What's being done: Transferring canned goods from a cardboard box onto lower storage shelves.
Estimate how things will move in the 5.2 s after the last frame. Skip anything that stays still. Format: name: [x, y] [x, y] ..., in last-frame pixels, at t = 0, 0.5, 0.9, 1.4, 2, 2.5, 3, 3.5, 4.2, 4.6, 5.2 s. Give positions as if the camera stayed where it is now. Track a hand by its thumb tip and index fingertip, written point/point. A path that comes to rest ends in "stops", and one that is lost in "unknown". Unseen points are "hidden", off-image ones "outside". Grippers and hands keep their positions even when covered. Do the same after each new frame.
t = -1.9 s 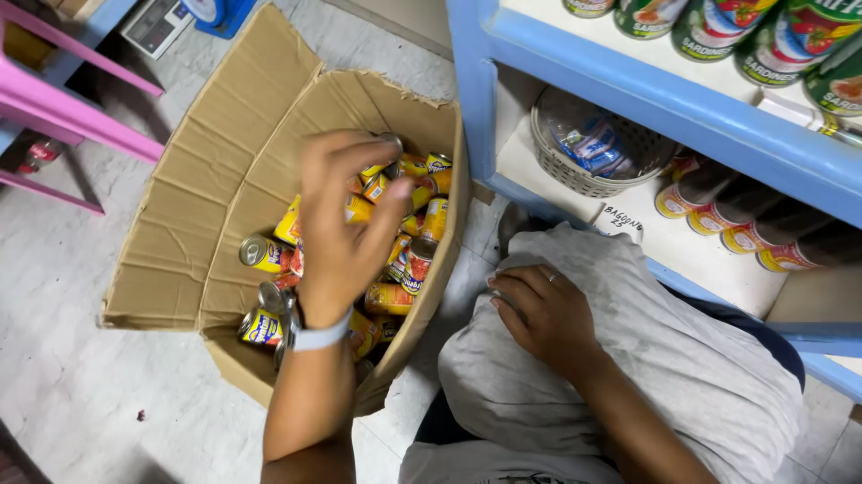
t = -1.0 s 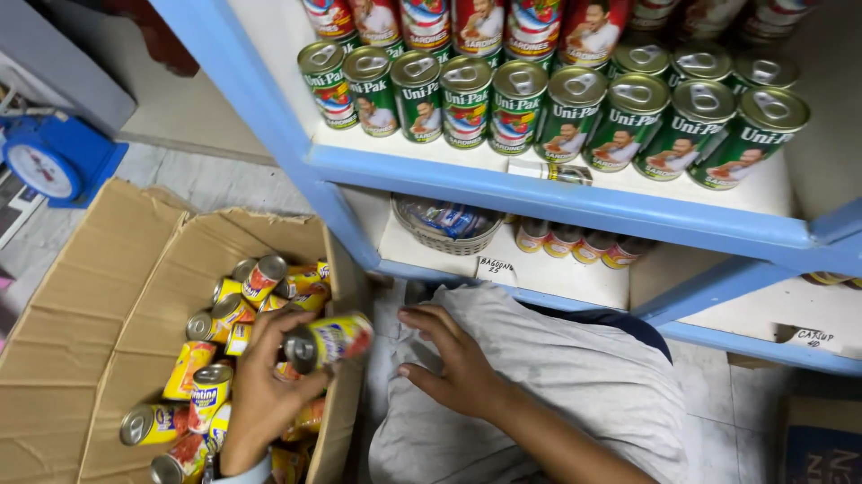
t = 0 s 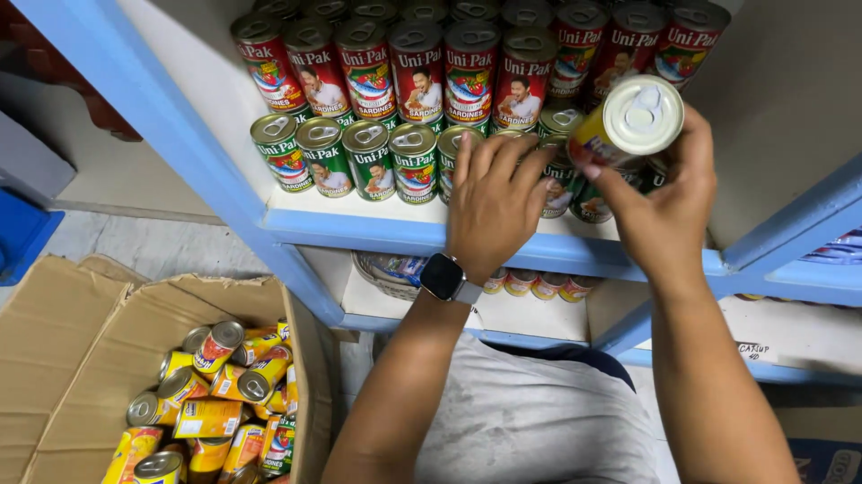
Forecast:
yellow Argentina corned beef can: [626, 124] [594, 83] [581, 82] [583, 75] hidden hidden hidden hidden [574, 104] stops
green Uni-Pak sardines can: [279, 446] [279, 446] [279, 446] [279, 446] [279, 446] [279, 446] [279, 446] [299, 420] [315, 355] [646, 205] [654, 88]
yellow and orange labeled can: [265, 374] [265, 374] [265, 374] [265, 374] [264, 371] [263, 368] [219, 359] [252, 372] stops
left hand: [552, 180]/[550, 145] [553, 183]/[555, 147] [549, 185]/[552, 147] [548, 182]/[553, 145] [283, 242]/[257, 221] [276, 391]/[252, 361] [237, 370]/[198, 360] [297, 437]/[277, 428] [338, 390]/[298, 334] [570, 259]/[572, 194] [583, 210]/[579, 167]
right hand: [587, 163]/[650, 108] [580, 119]/[624, 90] [572, 111]/[620, 72] [577, 104]/[634, 57] [427, 423]/[418, 410] [396, 452]/[383, 438] [396, 451]/[387, 441] [395, 452]/[386, 443] [402, 434]/[391, 382] [591, 237]/[663, 174] [653, 124]/[702, 69]

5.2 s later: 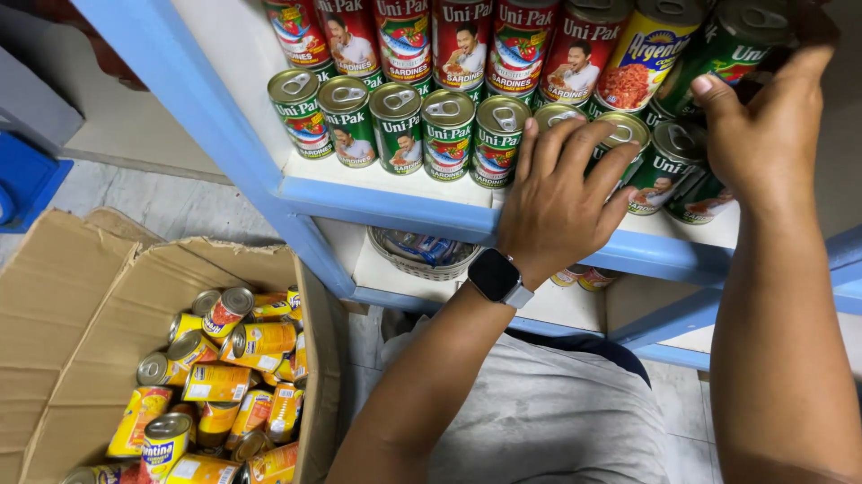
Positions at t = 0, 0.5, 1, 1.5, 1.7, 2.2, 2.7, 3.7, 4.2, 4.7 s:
yellow Argentina corned beef can: hidden hidden hidden hidden hidden hidden hidden [247, 341] [474, 293] [733, 176]
left hand: [631, 192]/[633, 143] [627, 192]/[633, 146] [618, 197]/[626, 150] [290, 324]/[274, 325] [305, 348]/[293, 347] [283, 342]/[294, 339] [259, 340]/[257, 327] [266, 362]/[224, 331] [466, 359]/[494, 363] [536, 266]/[560, 231]
right hand: [714, 99]/[785, 36] [682, 102]/[789, 30] [681, 119]/[668, 120] [361, 421]/[324, 382] [340, 441]/[301, 418] [338, 440]/[306, 418] [337, 447]/[303, 423] [329, 430]/[311, 394] [504, 306]/[475, 272] [677, 219]/[783, 167]

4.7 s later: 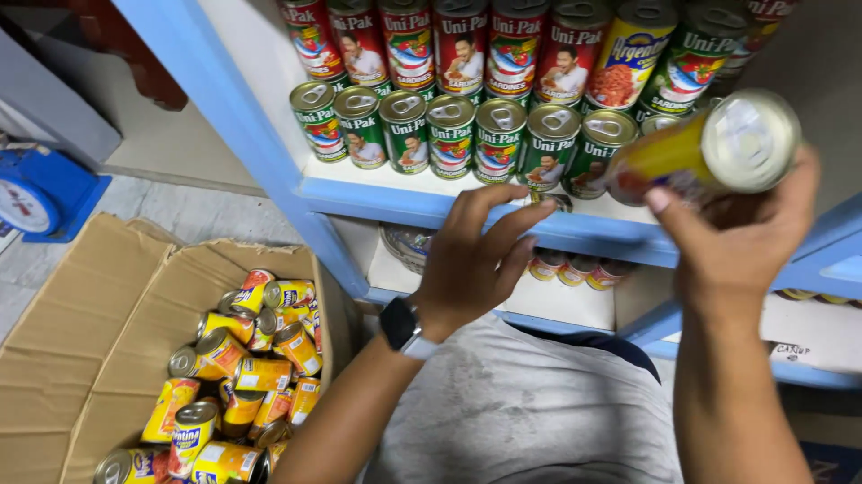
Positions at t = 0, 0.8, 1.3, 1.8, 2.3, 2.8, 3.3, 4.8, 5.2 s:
yellow Argentina corned beef can: [700, 151] [769, 67] [765, 70] hidden hidden hidden hidden hidden hidden
yellow Argentina corned beef can: [190, 438] [190, 438] [190, 438] [190, 438] [190, 438] [195, 424] [184, 393] hidden [350, 74]
left hand: [531, 240]/[550, 204] [610, 213]/[619, 182] [606, 213]/[614, 183] [569, 229]/[570, 192] [123, 374]/[97, 362] [219, 404]/[185, 398] [222, 396]/[174, 370] [320, 31]/[320, 23] [319, 36]/[319, 22]
right hand: [654, 191]/[743, 141] [733, 96]/[797, 53] [748, 90]/[790, 62] [619, 101]/[642, 65] [465, 291]/[466, 269] [354, 468]/[312, 446] [352, 458]/[316, 439] [396, 214]/[385, 137] [399, 216]/[388, 138]

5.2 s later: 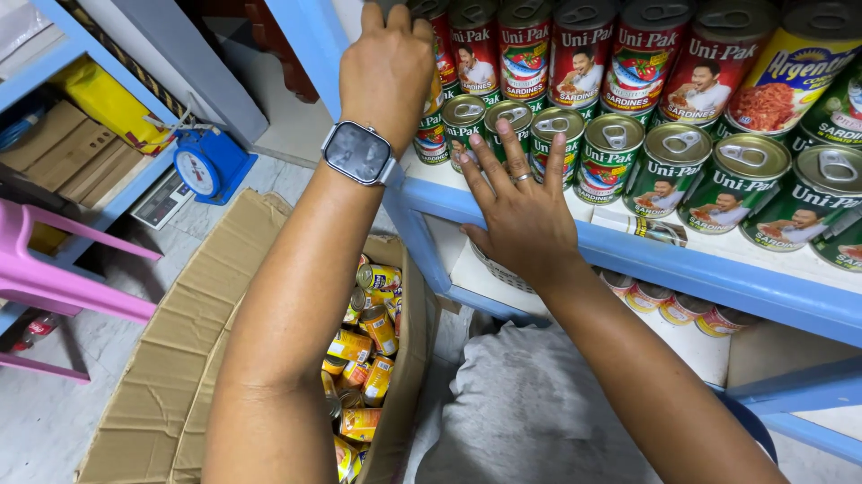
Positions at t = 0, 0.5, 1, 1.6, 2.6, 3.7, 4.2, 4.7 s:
yellow Argentina corned beef can: hidden hidden hidden [241, 402] [412, 343] [466, 72] hidden hidden
left hand: [410, 55]/[412, 42] [417, 58]/[415, 37] [397, 231]/[406, 203] [263, 419]/[245, 403] [443, 367]/[401, 311] [448, 80]/[471, 17] [435, 161]/[429, 136] [282, 462]/[277, 431]
right hand: [462, 230]/[460, 153] [462, 230]/[459, 153] [470, 265]/[462, 200] [418, 421]/[390, 376] [448, 356]/[451, 295] [487, 213]/[495, 148] [500, 221]/[505, 164] [466, 333]/[454, 312]

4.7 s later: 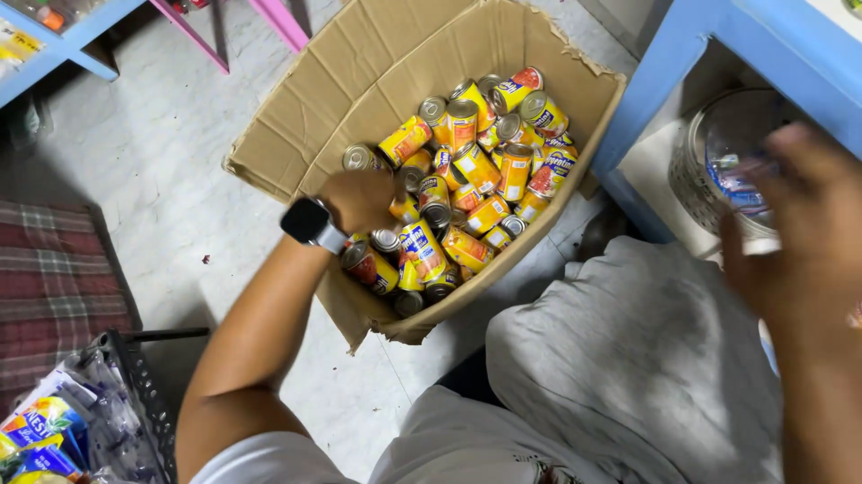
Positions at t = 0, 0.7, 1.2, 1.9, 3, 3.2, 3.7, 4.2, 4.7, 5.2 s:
yellow Argentina corned beef can: [400, 206] [456, 143] [831, 244] [447, 132] [500, 201] stops
yellow Argentina corned beef can: [368, 266] [368, 266] [368, 266] [368, 266] [379, 264] [392, 230] outside outside outside outside
left hand: [399, 233]/[401, 204] [442, 178]/[425, 132] [738, 302]/[772, 260] [445, 150]/[439, 109] [361, 267]/[374, 242] [377, 250]/[374, 215] outside outside outside outside
right hand: [691, 226]/[700, 194] [568, 279]/[573, 242] [768, 274]/[767, 222] [590, 275]/[606, 231] [586, 286]/[598, 255] [593, 286]/[603, 254] outside outside outside outside

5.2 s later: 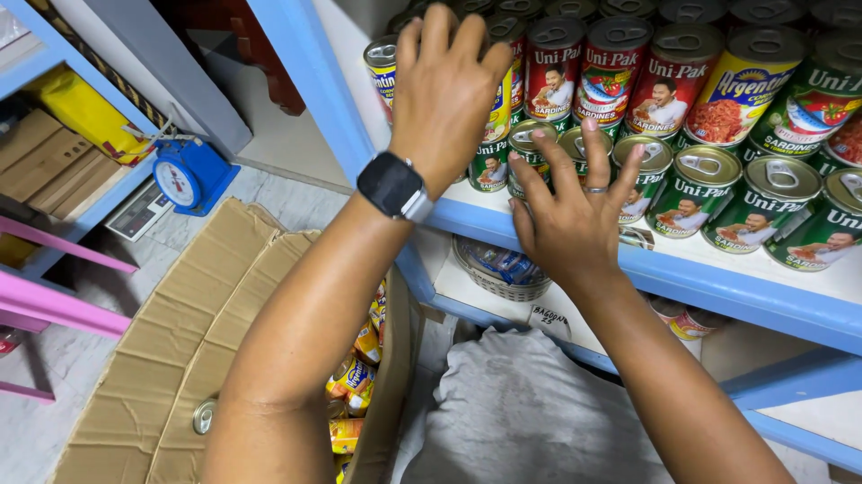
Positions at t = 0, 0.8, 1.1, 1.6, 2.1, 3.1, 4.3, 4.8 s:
yellow Argentina corned beef can: [498, 101] [453, 52] [485, 72] [499, 95] [504, 93] hidden [514, 94] hidden
yellow Argentina corned beef can: [206, 417] [206, 417] [206, 417] [206, 417] [206, 417] [215, 430] [541, 221] [557, 89]
left hand: [483, 79]/[493, 60] [435, 95]/[431, 69] [468, 76]/[466, 58] [493, 79]/[491, 68] [489, 71]/[488, 67] [215, 439]/[201, 422] [522, 252]/[557, 184] [534, 114]/[573, 35]
right hand: [515, 201]/[516, 163] [482, 158]/[532, 127] [486, 156]/[532, 125] [498, 165]/[533, 124] [507, 184]/[518, 149] [439, 405]/[435, 372] [512, 248]/[542, 181] [532, 172]/[556, 109]

